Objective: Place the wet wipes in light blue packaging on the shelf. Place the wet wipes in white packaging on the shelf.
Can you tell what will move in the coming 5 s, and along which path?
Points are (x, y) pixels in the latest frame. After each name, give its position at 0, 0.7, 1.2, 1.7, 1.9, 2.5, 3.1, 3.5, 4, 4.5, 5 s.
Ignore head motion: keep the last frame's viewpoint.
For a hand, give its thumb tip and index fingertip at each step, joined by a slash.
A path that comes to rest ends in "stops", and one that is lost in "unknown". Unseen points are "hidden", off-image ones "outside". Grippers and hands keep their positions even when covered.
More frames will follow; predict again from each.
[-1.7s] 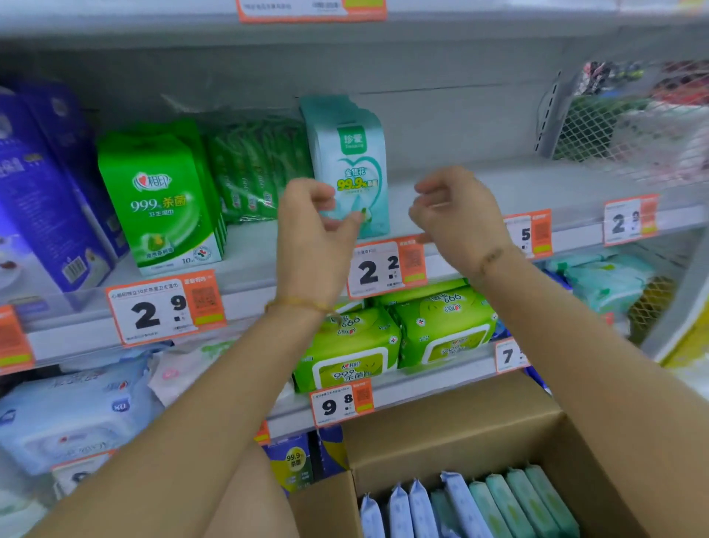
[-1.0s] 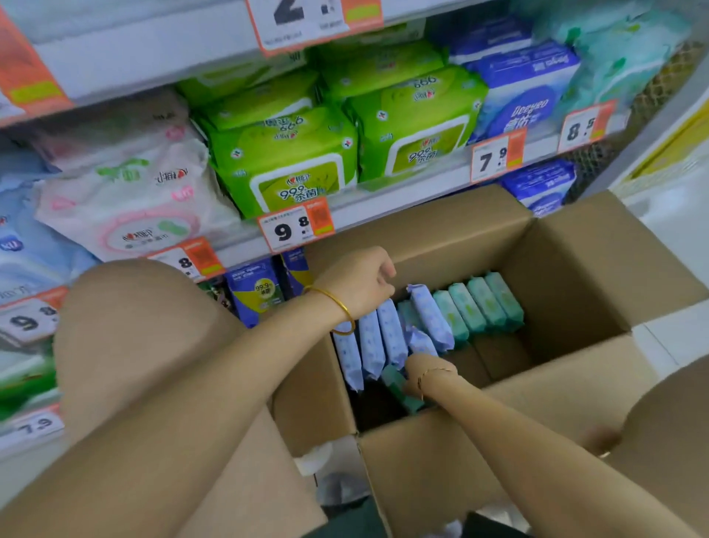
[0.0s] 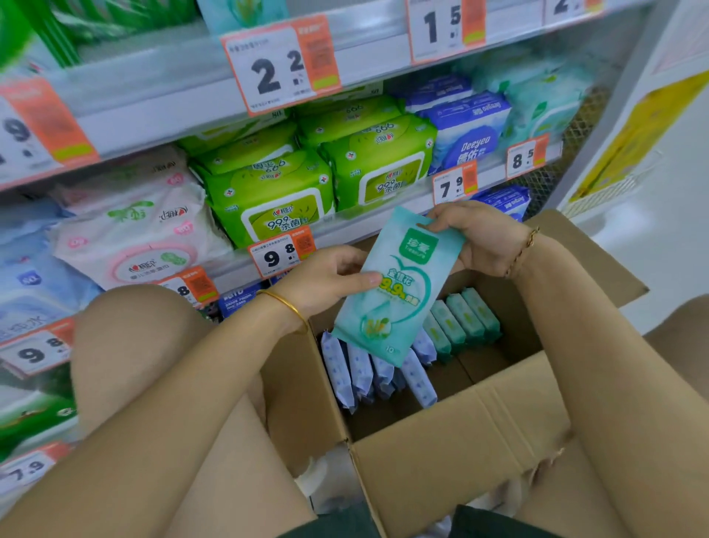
teal wet wipes pouch: (399, 285) outside outside outside outside outside stops
light blue wipes pack with yellow label: (424, 346) (424, 346) (424, 346) (424, 346) (424, 346) (424, 346) (424, 346) (424, 346) (419, 310) (482, 251) (545, 127)
left hand: (380, 277)/(385, 270) outside outside outside outside (399, 209)/(401, 194) (415, 276)/(412, 271) (414, 296)/(409, 294) (396, 291)/(395, 291) (431, 274)/(407, 253) (473, 141)/(461, 130)
right hand: (423, 224)/(416, 228) outside outside outside outside (437, 172)/(426, 158) (457, 262)/(448, 264) (460, 305)/(450, 305) (396, 335)/(407, 334) (455, 276)/(453, 269) (503, 143)/(498, 134)

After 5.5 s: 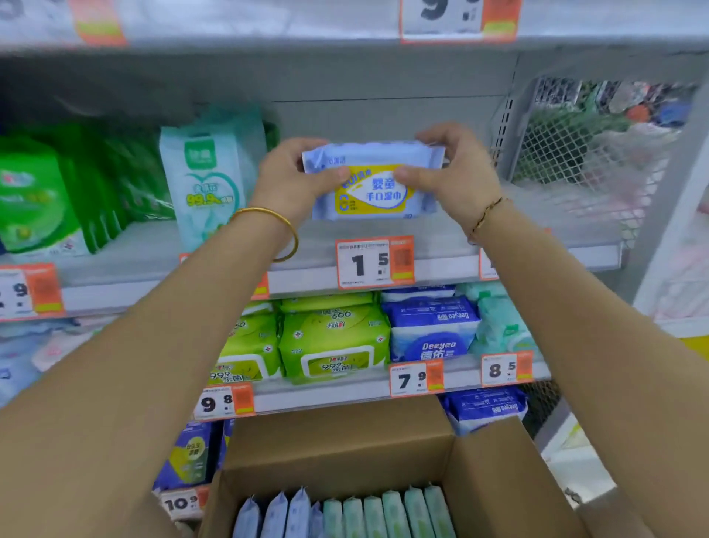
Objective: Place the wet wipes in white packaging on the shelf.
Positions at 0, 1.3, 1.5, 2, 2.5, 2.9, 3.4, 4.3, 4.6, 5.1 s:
light blue wipes pack with yellow label: (373, 181) (370, 221) stops
light blue wipes pack with yellow label: outside outside outside outside (356, 526) (363, 462) (366, 320) (364, 187) stops
left hand: (344, 176)/(333, 155) (317, 407)/(325, 397) (287, 478)/(296, 468) (288, 462)/(298, 452) (351, 496)/(353, 445) (352, 423)/(348, 421) (326, 294)/(327, 296) (316, 176)/(325, 198) (314, 176)/(320, 204) (289, 208)/(285, 185)
right hand: (396, 171)/(417, 137) (381, 395)/(367, 377) (338, 497)/(330, 476) outside (367, 476)/(369, 470) (374, 401)/(366, 401) (385, 344)/(396, 304) (407, 174)/(403, 181) (411, 168)/(406, 183) (430, 199)/(431, 179)

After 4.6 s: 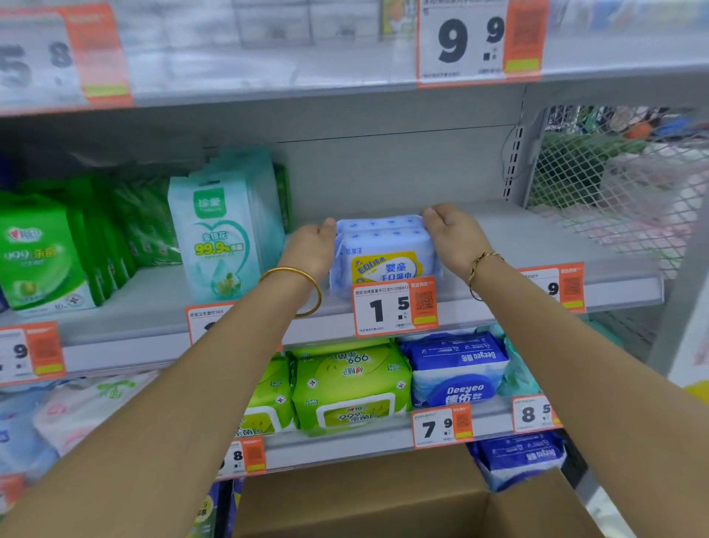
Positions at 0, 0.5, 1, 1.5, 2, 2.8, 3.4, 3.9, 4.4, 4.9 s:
light blue wipes pack with yellow label: outside outside outside outside outside (407, 296) (379, 190) (376, 217) stops
left hand: (327, 218)/(333, 245) (303, 258)/(298, 233) outside outside (350, 487)/(362, 516) (377, 295)/(348, 272) (352, 192)/(342, 181) (333, 213)/(339, 229) (309, 263)/(311, 240) outside
right hand: (428, 206)/(422, 220) (455, 243)/(454, 220) outside/(351, 528) outside/(387, 522) outside/(378, 516) (438, 294)/(437, 250) (408, 194)/(411, 185) (412, 202)/(413, 222) (476, 243)/(459, 216) outside

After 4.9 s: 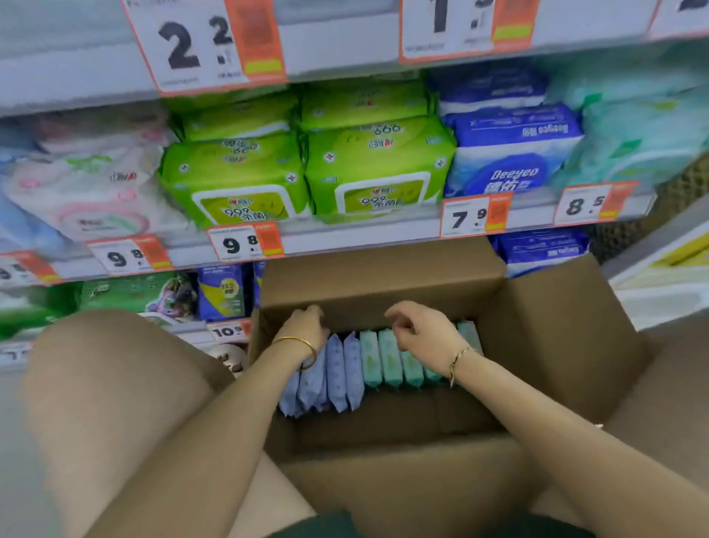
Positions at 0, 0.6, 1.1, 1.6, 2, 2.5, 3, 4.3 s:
light blue wipes pack with yellow label: (312, 377) (327, 353) (384, 326) (519, 108) hidden outside outside hidden
light blue wipes pack with yellow label: (289, 393) (289, 393) (289, 393) (289, 393) hidden hidden hidden (294, 368)
left hand: (326, 325)/(322, 317) (338, 362)/(327, 323) (383, 308)/(369, 307) (439, 133)/(388, 156) outside outside outside (309, 363)/(311, 340)
right hand: (399, 325)/(384, 312) (412, 324)/(403, 314) (379, 362)/(373, 297) (536, 96)/(499, 102) outside outside outside (407, 329)/(398, 319)

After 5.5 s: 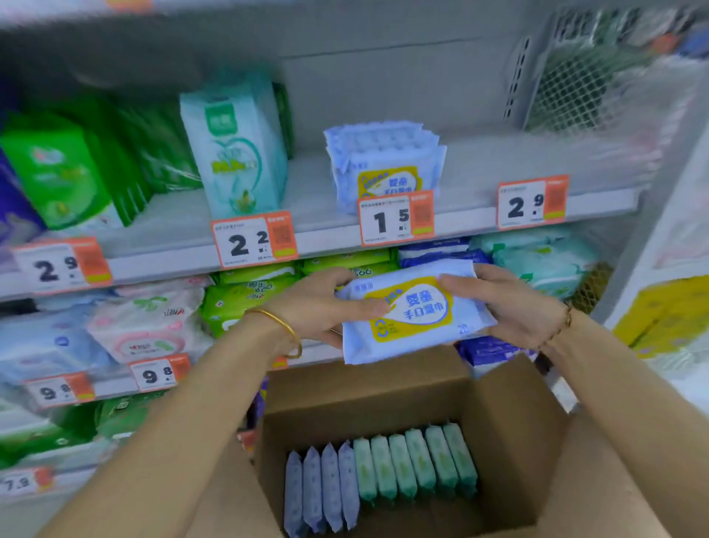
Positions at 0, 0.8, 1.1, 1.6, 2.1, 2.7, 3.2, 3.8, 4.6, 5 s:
light blue wipes pack with yellow label: (414, 310) (417, 69) (382, 113) (367, 117) (368, 122) (395, 111) stops
light blue wipes pack with yellow label: (348, 484) (348, 484) (348, 484) (348, 484) (348, 484) (348, 484) (348, 484) (348, 466) (348, 482) (369, 414)
left hand: (388, 307)/(375, 298) (370, 111)/(373, 123) (369, 130)/(373, 124) (373, 132)/(377, 122) (371, 133)/(378, 122) (364, 162)/(373, 144) (324, 428)/(328, 418) (366, 497)/(345, 492) (348, 470)/(339, 473) (349, 420)/(331, 401)
right hand: (440, 292)/(417, 283) (428, 69)/(433, 66) (408, 130)/(401, 120) (394, 120)/(392, 123) (403, 117)/(390, 126) (453, 120)/(444, 95) (386, 420)/(370, 409) (409, 421)/(399, 409) (397, 428)/(390, 415) (392, 398)/(378, 384)

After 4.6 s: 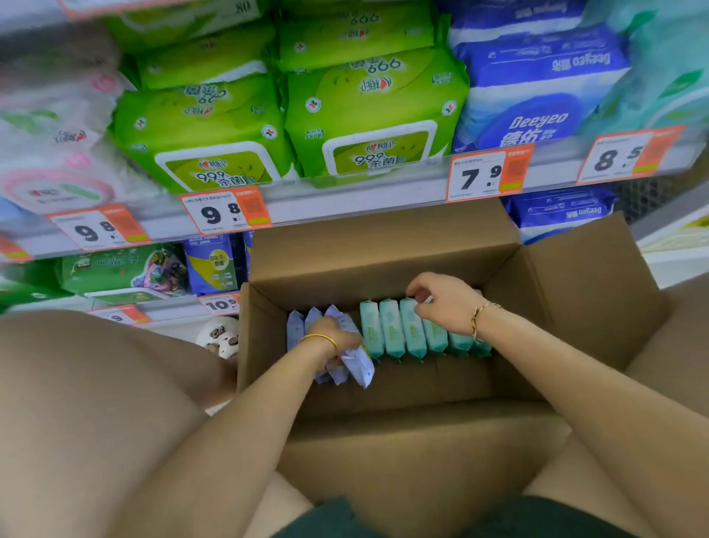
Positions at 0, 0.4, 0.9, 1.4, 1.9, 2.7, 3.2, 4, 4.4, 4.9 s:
light blue wipes pack with yellow label: (353, 351) (388, 320) hidden outside outside outside outside hidden hidden hidden
light blue wipes pack with yellow label: (335, 361) (335, 361) (335, 361) (335, 361) (335, 361) (335, 361) (335, 361) (335, 359) (337, 368) (336, 377)
left hand: (354, 339)/(344, 338) (355, 315)/(328, 285) unknown
right hand: (415, 303)/(406, 287) (420, 281)/(399, 258) unknown

